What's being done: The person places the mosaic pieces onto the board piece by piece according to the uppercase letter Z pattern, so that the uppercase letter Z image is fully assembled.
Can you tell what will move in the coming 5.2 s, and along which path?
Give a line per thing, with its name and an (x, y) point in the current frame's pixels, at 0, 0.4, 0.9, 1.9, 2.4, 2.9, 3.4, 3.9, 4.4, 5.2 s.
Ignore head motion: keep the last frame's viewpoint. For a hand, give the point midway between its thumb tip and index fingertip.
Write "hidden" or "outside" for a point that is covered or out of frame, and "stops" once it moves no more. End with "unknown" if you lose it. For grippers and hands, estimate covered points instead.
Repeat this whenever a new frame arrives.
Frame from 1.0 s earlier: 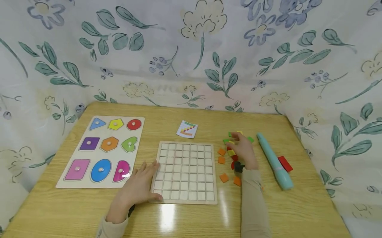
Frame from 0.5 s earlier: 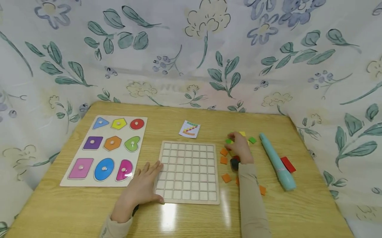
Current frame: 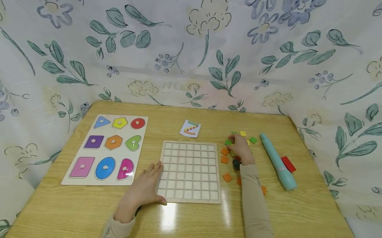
green square tile: (228, 143) (227, 140) (191, 139) (176, 145) stops
green square tile: (235, 134) (235, 134) (235, 134) (235, 134) (235, 134) (235, 134) (234, 136) (221, 137) (194, 141) (182, 147)
right hand: (224, 142) (223, 139) (186, 139) (170, 143) (211, 129) (231, 132) (230, 135) (216, 136) (189, 141) (177, 145)

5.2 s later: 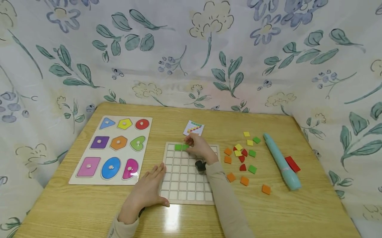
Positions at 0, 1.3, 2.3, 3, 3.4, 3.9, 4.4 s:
green square tile: (257, 140) (255, 140) (240, 137) (198, 142) (192, 145) (192, 148) (192, 148)
right hand: (181, 145) (252, 138) (233, 136) (193, 142) (187, 145) (188, 144) (218, 139)

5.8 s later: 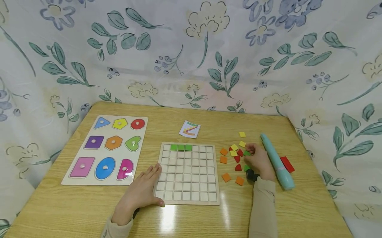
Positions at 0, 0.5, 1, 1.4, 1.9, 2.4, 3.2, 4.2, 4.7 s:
green square tile: (247, 153) (222, 144) (198, 144) (195, 147) stops
green square tile: (247, 168) (247, 168) (247, 168) (247, 168) (247, 168) (247, 168) (247, 168) (223, 151) (204, 148)
orange square tile: (261, 190) (261, 190) (261, 190) (261, 190) (261, 190) (263, 191) (268, 193) stops
right hand: (242, 151) (217, 144) (192, 145) (189, 146) (191, 146) (223, 145) (244, 167) (218, 150) (199, 147)

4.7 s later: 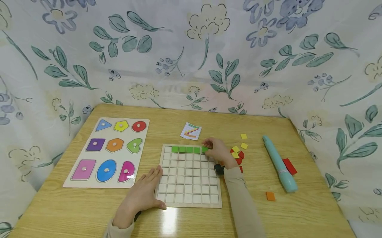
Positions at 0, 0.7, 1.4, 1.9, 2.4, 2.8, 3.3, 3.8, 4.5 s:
yellow square tile: (244, 136) (244, 136) (244, 136) (242, 138) (239, 139) (226, 142) (205, 152) (197, 156) (197, 158)
right hand: (201, 149) (210, 143) (242, 130) (238, 136) (235, 138) (223, 143) (201, 154) (193, 156) (197, 152)

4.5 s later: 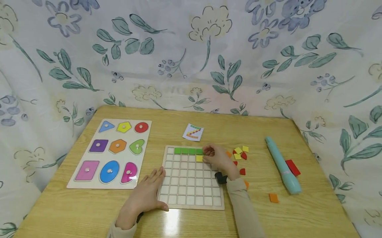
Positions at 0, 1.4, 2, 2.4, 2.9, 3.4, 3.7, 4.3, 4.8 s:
yellow square tile: (245, 149) (245, 148) (243, 143) (221, 141) (199, 152) (193, 159) (192, 163) stops
right hand: (199, 153) (243, 148) (239, 144) (218, 143) (195, 153) (189, 160) (188, 164) (189, 163) (211, 148)

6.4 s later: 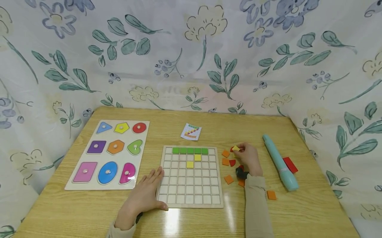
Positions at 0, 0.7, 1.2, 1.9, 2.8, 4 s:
yellow square tile: (235, 148) (234, 150) (217, 151) (185, 166) (183, 173) (183, 172)
right hand: (232, 150) (232, 152) (214, 153) (182, 169) (179, 173) (233, 153)

